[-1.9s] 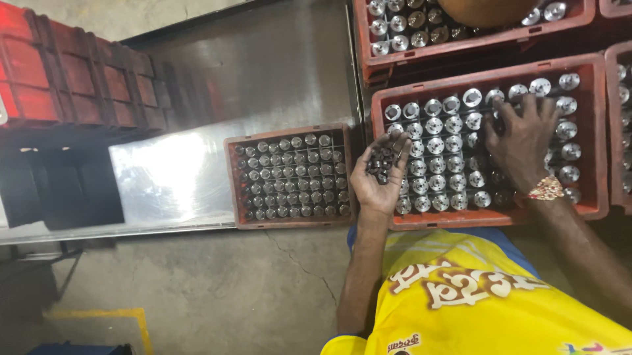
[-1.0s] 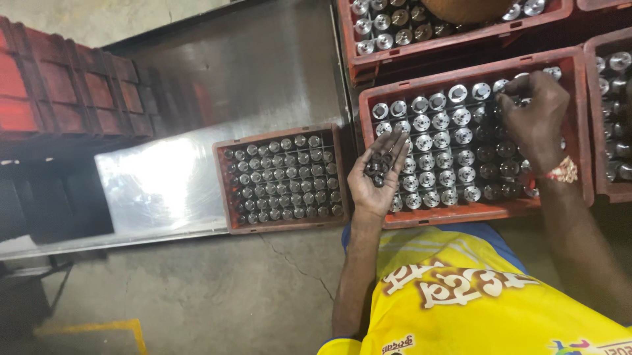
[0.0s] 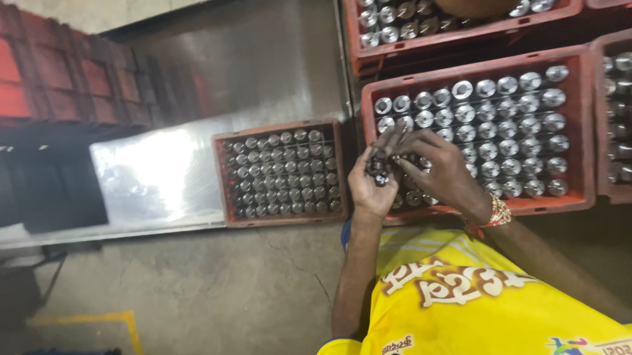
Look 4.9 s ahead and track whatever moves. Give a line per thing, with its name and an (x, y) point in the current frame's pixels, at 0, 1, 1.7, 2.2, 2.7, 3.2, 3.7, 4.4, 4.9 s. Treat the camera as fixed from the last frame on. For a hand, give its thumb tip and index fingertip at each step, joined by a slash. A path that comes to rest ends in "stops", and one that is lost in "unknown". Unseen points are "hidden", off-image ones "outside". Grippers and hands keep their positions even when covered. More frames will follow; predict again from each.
handful of small black caps: (379, 168) (383, 166) (390, 169) (390, 170) (389, 168) (386, 167) (382, 174) (356, 169) (339, 169)
left hand: (369, 147)/(392, 127) (374, 146)/(398, 125) (386, 146)/(408, 127) (384, 146)/(409, 132) (382, 147)/(406, 134) (379, 144)/(402, 132) (376, 149)/(401, 131) (347, 150)/(365, 136) (330, 146)/(352, 129)
right hand: (405, 160)/(405, 148) (438, 135)/(438, 127) (406, 165)/(404, 148) (471, 130)/(475, 120) (569, 64)/(566, 59) (545, 94)/(556, 81) (403, 172)/(395, 157) (398, 127)/(402, 116) (371, 147)/(373, 138)

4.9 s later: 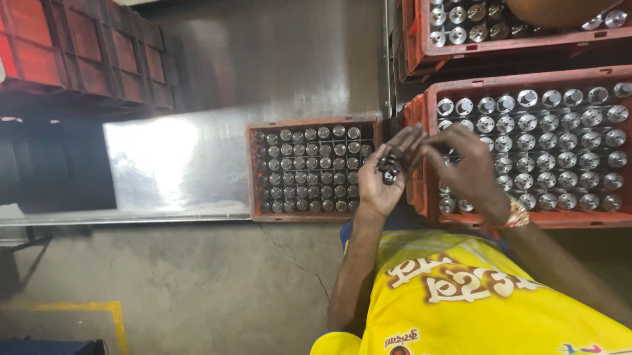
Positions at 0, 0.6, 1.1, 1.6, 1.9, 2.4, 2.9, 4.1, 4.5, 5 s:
handful of small black caps: (389, 169) (405, 171) (398, 167) (406, 173) (418, 172) (438, 185) (431, 181) (436, 170) stops
left hand: (382, 144)/(407, 129) (402, 149)/(430, 142) (394, 147)/(418, 139) (403, 152)/(425, 147) (413, 151)/(441, 138) (424, 165)/(446, 148) (414, 166)/(433, 154) (429, 152)/(446, 149) (422, 154)/(437, 149) (430, 148)/(456, 135)
right hand: (424, 149)/(427, 140) (447, 155)/(453, 145) (461, 148)/(463, 132) (461, 128)/(465, 125) (443, 167)/(446, 156) (456, 191)/(453, 178) (478, 123)/(485, 115) (497, 130)/(512, 125) (496, 158)/(500, 138) (455, 181)/(458, 166)

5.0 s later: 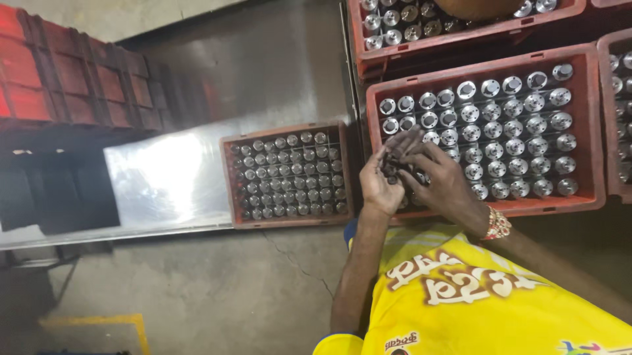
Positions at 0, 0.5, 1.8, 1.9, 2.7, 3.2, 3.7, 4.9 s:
handful of small black caps: (390, 168) (401, 170) (412, 174) (415, 174) (413, 172) (410, 166) (411, 172) (406, 169)
left hand: (383, 146)/(406, 131) (401, 146)/(423, 132) (404, 148)/(433, 140) (409, 145)/(438, 138) (405, 143)/(435, 138) (400, 140)/(426, 136) (401, 145)/(431, 141) (396, 146)/(423, 137)
right hand: (404, 176)/(404, 161) (423, 162)/(427, 149) (437, 165)/(435, 151) (441, 167)/(439, 153) (496, 118)/(506, 113) (488, 127)/(491, 113) (463, 141)/(465, 133) (467, 144)/(471, 138)

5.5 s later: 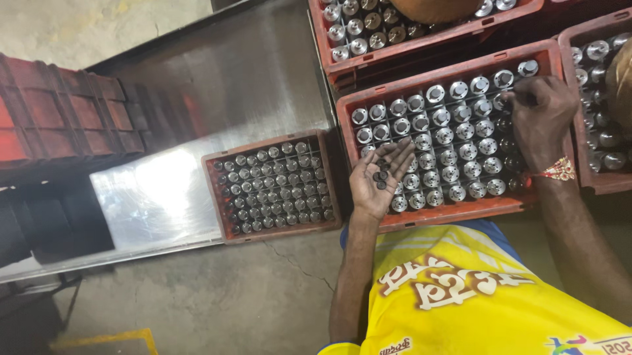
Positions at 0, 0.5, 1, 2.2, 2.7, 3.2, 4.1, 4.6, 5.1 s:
handful of small black caps: (381, 175) (382, 172) (388, 178) (392, 175) (410, 180) (431, 172) (429, 178) (397, 182) (406, 178)
left hand: (372, 152)/(392, 145) (372, 148)/(393, 143) (380, 148)/(405, 138) (383, 144)/(406, 146) (400, 150)/(428, 138) (424, 144)/(447, 141) (421, 146)/(454, 142) (393, 153)/(415, 152) (392, 151)/(418, 147)
right hand: (502, 80)/(510, 79) (498, 115)/(502, 105) (399, 175)/(399, 161) (518, 128)/(528, 111) (426, 190)/(422, 176) (517, 122)/(528, 111) (484, 148)/(487, 136) (500, 146)/(506, 140) (483, 154)/(483, 151)

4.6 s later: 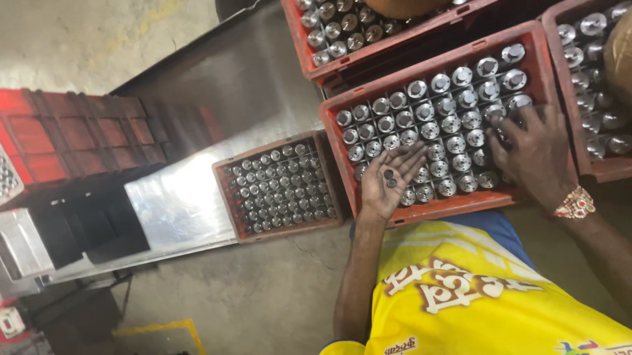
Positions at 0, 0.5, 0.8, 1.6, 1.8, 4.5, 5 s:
handful of small black caps: (390, 178) (398, 174) (405, 171) hidden hidden hidden hidden
left hand: (385, 150)/(406, 147) (383, 148)/(408, 142) (390, 144)/(419, 139) (384, 147)/(399, 149) (384, 143)/(400, 144) (360, 143)/(331, 127) (368, 140)/(387, 119)
right hand: (493, 134)/(499, 128) (470, 145)/(471, 142) (413, 184)/(411, 168) (478, 115)/(482, 113) (474, 113)/(482, 113) unknown

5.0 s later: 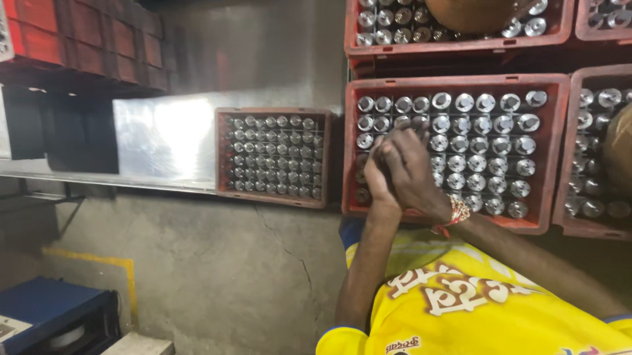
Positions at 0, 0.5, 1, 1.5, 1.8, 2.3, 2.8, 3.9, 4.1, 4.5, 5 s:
handful of small black caps: (385, 163) (389, 164) (375, 159) (385, 162) (392, 164) (382, 158) (376, 158) (374, 160) (374, 160) (376, 159) (366, 155)
left hand: (379, 134)/(403, 121) (378, 142)/(400, 137) (366, 139)/(383, 137) (381, 138)/(405, 131) (388, 142)/(413, 136) (374, 138)/(396, 133) (368, 137)/(388, 134) (371, 138)/(396, 131) (370, 137)/(395, 134) (373, 136)/(398, 132) (359, 136)/(379, 130)
right hand: (388, 144)/(385, 150) (409, 157)/(412, 150) (428, 161)/(441, 149) (400, 160)/(397, 145) (410, 157)/(410, 142) (449, 146)/(450, 139) (429, 154)/(430, 138) (380, 168)/(384, 159) (382, 162)/(388, 154) (382, 165)/(385, 154) (418, 146)/(427, 136)

